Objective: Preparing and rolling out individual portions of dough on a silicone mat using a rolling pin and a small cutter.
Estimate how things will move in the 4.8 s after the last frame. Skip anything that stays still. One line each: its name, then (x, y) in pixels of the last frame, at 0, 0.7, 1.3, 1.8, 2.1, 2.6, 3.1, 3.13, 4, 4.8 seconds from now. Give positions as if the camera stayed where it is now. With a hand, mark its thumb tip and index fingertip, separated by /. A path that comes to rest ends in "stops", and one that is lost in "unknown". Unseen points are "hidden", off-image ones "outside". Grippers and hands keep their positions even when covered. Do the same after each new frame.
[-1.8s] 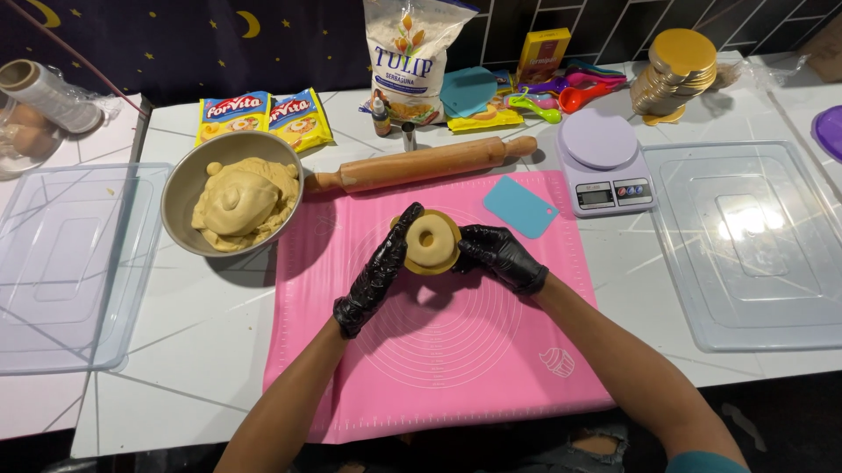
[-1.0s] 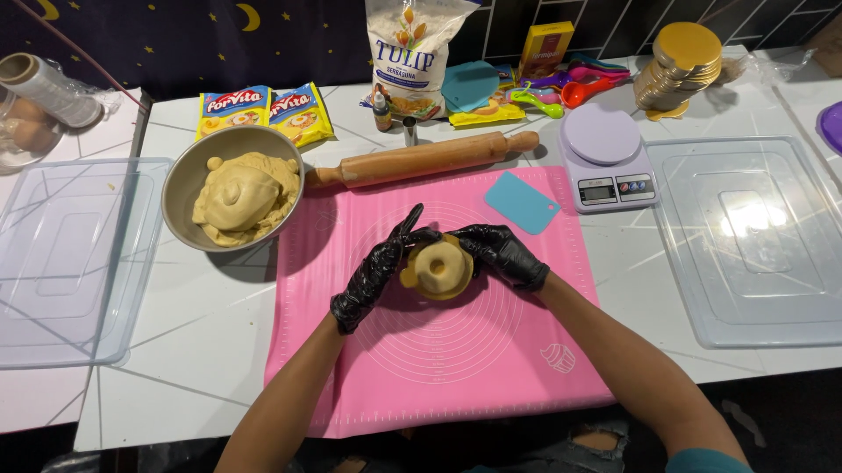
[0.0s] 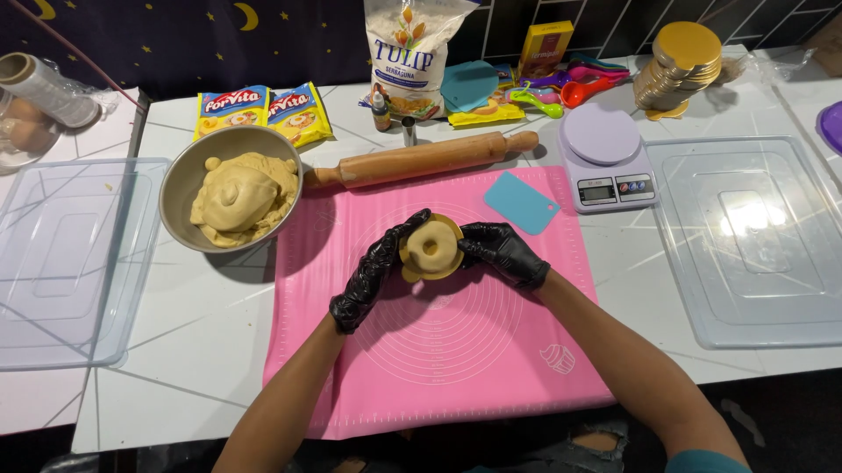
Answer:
dough ring on round gold board: (432, 247) (438, 270) (434, 265) (437, 265) (432, 250) (438, 243) (439, 251) (439, 251) (443, 247) (441, 259)
left hand: (417, 244)/(424, 217) (421, 243)/(427, 215) (437, 261)/(429, 231) (436, 256)/(430, 233) (415, 237)/(417, 215) (421, 240)/(413, 204) (420, 244)/(421, 244) (419, 244)/(421, 245) (432, 246)/(435, 241) (419, 241)/(422, 246)

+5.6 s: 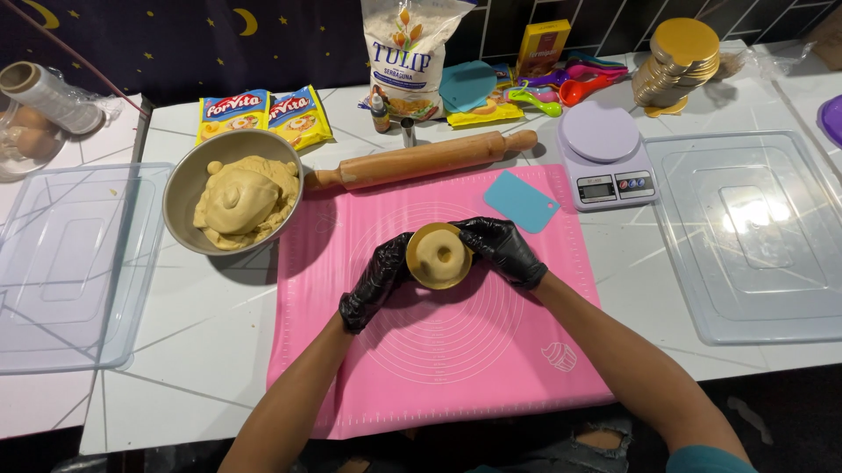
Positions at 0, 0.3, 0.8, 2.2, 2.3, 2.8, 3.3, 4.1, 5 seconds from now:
left hand: (424, 241)/(431, 229) (429, 248)/(430, 225) (433, 251)/(436, 245) (433, 252)/(419, 222) (433, 252)/(420, 224) (431, 250)/(425, 232) (438, 253)/(425, 234) (436, 255)/(425, 229) (432, 256)/(423, 226)
right hand: (453, 234)/(449, 227) (456, 234)/(453, 227) (454, 236)/(448, 228) (449, 242)/(445, 232) (449, 243)/(444, 233) (446, 243)/(444, 225) (441, 247)/(439, 226) (443, 247)/(437, 225) (449, 241)/(444, 226)

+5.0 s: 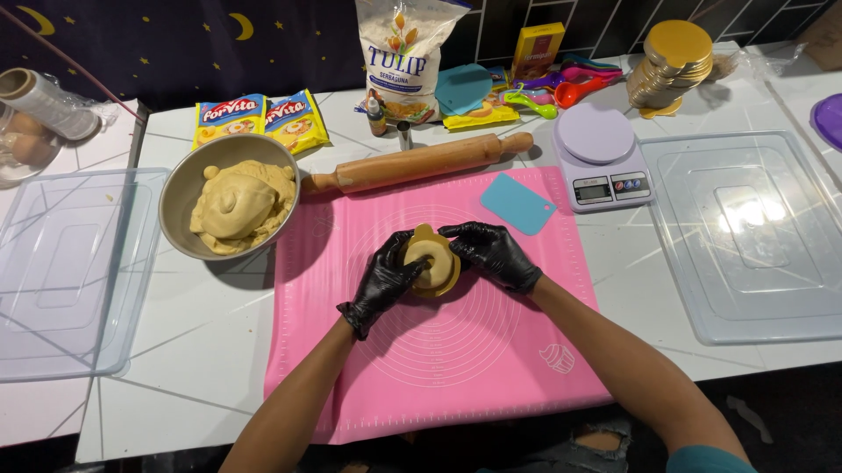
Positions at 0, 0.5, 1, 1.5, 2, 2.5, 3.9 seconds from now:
dough ring on round gold board: (430, 263) (436, 246) (438, 246) (439, 246) (437, 245) (432, 259) (426, 236)
left hand: (430, 260)/(420, 229) (446, 287)/(439, 238) (444, 283)/(440, 248) (445, 281)/(441, 245) (435, 265)/(405, 208) (429, 257)/(413, 220) (413, 244)/(394, 203)

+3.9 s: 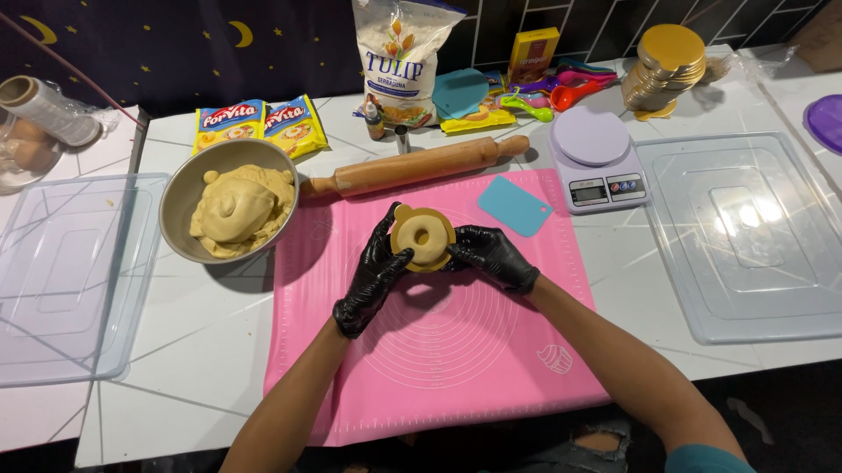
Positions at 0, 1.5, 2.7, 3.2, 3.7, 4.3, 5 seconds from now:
dough ring on round gold board: (422, 239) (666, 153) stops
portion of pale yellow dough: (237, 208) (237, 208) (237, 208) (240, 203) (217, 205) (209, 198) (202, 191)
left hand: (410, 247)/(392, 207) (408, 243)/(406, 214) (284, 174)/(275, 160) (281, 211)/(235, 178) (219, 173)/(194, 174) (198, 166)/(169, 173) (174, 163)/(155, 177)
right hand: (445, 249)/(442, 240) (686, 163)/(684, 162) (452, 240)/(447, 235) (456, 240)/(448, 230) (454, 238)/(447, 228) (460, 235)/(452, 228) (470, 232)/(455, 229)

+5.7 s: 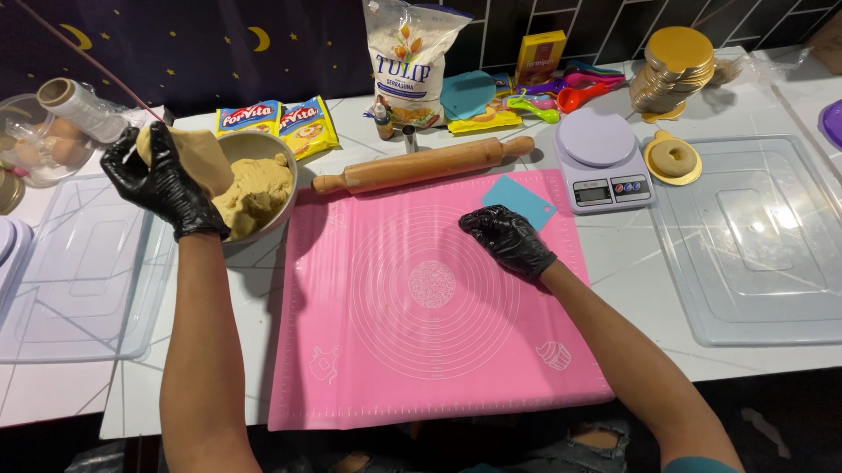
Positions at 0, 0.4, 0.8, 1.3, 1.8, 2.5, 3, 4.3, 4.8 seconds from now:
light blue rectangular dough scraper: (520, 204) (520, 204) (520, 204) (511, 203) (514, 205) (518, 211) (517, 211) (470, 212) (440, 209)
portion of pale yellow dough: (192, 156) (307, 191) (437, 224) (430, 237) (436, 227) (452, 237) (436, 240) (447, 242) (446, 243)
left hand: (157, 125)/(140, 145) (321, 168)/(292, 150) (459, 245)/(446, 189) (479, 249)/(460, 181) (470, 239)/(423, 181) (488, 271)/(457, 207) (500, 260)/(466, 188) (463, 274)/(429, 193) (464, 278)/(436, 207)
right hand: (479, 228)/(461, 226) (468, 228)/(459, 221) (479, 221)/(470, 215) (498, 214)/(507, 182) (502, 221)/(533, 181) (499, 228)/(534, 186) (497, 230)/(531, 198) (471, 215)/(476, 179) (445, 211)/(452, 168)

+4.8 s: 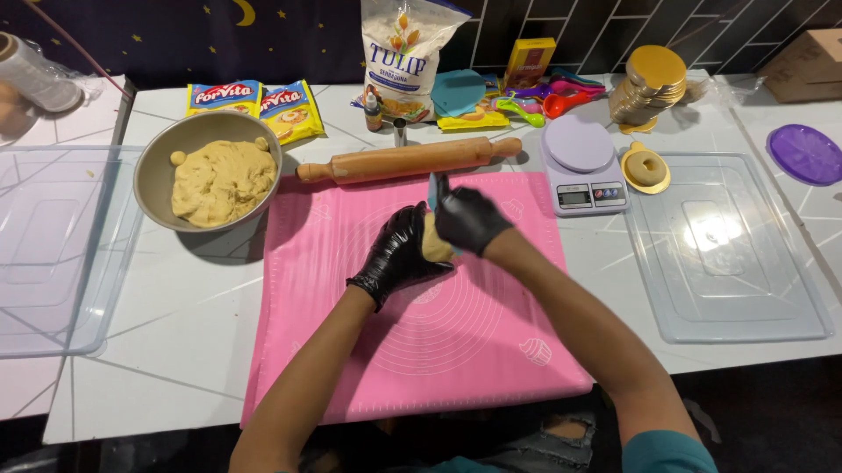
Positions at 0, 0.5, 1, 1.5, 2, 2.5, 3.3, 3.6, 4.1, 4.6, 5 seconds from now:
light blue rectangular dough scraper: (435, 205) (445, 188) (459, 167) (453, 175) (435, 210) (441, 216) (438, 226) (449, 229) (445, 234) (447, 208) (465, 212)
left hand: (452, 276)/(426, 203) (452, 276)/(424, 205) (453, 276)/(425, 204) (453, 274)/(425, 203) (450, 271)/(429, 200) (454, 261)/(430, 200) (451, 271)/(438, 208) (450, 254)/(435, 210) (445, 265)/(433, 212) (433, 251)/(434, 212) (447, 263)/(433, 213)
right hand: (439, 208)/(449, 164) (447, 199)/(454, 157) (453, 174)/(470, 124) (449, 175)/(453, 133) (435, 214)/(444, 171) (430, 200)/(436, 195) (443, 241)/(445, 203) (425, 211)/(437, 196) (446, 239)/(450, 197) (433, 195)/(446, 186) (456, 195)/(474, 186)

